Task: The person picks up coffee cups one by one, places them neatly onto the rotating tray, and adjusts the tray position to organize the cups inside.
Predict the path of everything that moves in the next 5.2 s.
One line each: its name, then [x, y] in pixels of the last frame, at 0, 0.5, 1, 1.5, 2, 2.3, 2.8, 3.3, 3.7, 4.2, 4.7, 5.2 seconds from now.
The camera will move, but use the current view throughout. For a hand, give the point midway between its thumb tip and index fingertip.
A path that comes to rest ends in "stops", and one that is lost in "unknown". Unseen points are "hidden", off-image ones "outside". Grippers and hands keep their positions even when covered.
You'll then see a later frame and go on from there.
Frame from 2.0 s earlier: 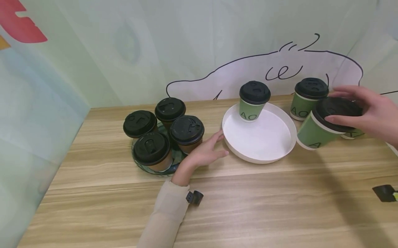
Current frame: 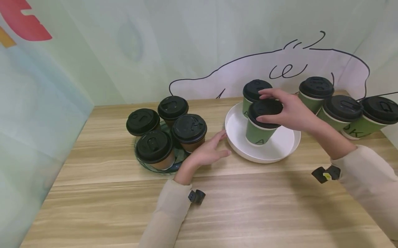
green coffee cup with black lid: [263, 123] [252, 120] [244, 121] [241, 120] [240, 117] [239, 116] [240, 116] [239, 115] stops
right hand: [250, 107] [240, 106] [233, 107] [230, 106] unknown

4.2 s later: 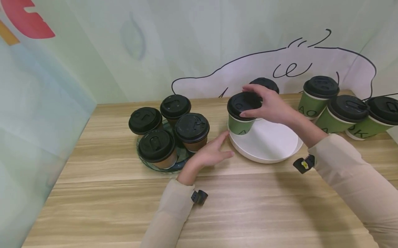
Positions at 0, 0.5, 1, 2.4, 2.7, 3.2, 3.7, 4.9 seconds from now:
right hand: [235, 102] [236, 102] [240, 102] [266, 103] [272, 104] [289, 105] [306, 104] [333, 99]

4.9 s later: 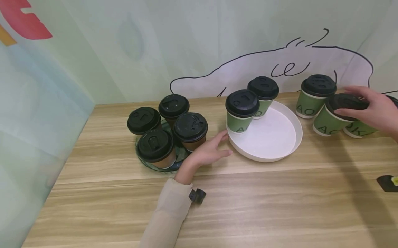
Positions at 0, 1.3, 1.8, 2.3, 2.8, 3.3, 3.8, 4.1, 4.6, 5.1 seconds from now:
green coffee cup with black lid: [339, 114] [339, 114] [339, 115] [337, 118] [335, 120] [337, 120] [336, 119] [333, 117] [329, 114] [327, 111]
right hand: [331, 98] [337, 99] [337, 100] [337, 102] [335, 104] [338, 104] [337, 103] [333, 100] [329, 98] [326, 94]

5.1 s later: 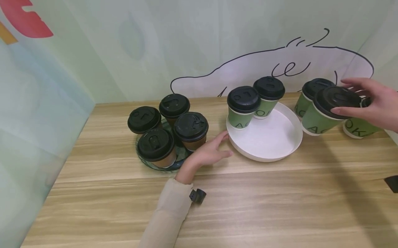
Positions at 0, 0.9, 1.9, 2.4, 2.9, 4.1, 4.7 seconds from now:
green coffee cup with black lid: [328, 111] [308, 111] [287, 118] [277, 124] [271, 128] [262, 131] [259, 132]
right hand: [327, 94] [306, 96] [284, 109] [273, 114] [266, 117] [257, 122] [254, 124]

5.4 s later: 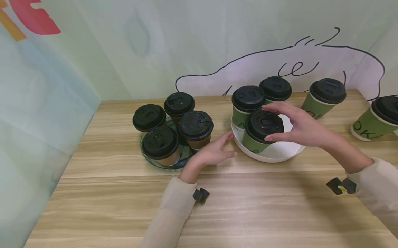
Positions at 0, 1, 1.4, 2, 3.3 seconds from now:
green coffee cup with black lid: [247, 107] [248, 105] [253, 100] [257, 98] [268, 95]
green coffee cup with black lid: [262, 132] [258, 131] [251, 126] [248, 121] [245, 110]
green coffee cup with black lid: [274, 96] [277, 97] [284, 99] [287, 102] [297, 109]
right hand: [257, 124] [267, 121] [277, 118] [291, 114] [336, 101]

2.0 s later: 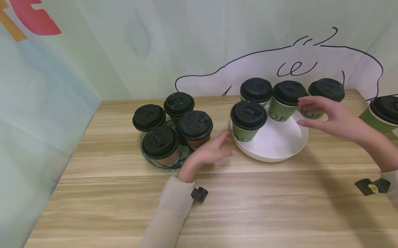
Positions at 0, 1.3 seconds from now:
green coffee cup with black lid: [256, 98] [267, 95]
green coffee cup with black lid: [248, 121] [244, 110]
green coffee cup with black lid: [286, 101] [295, 109]
right hand: [290, 113] [334, 101]

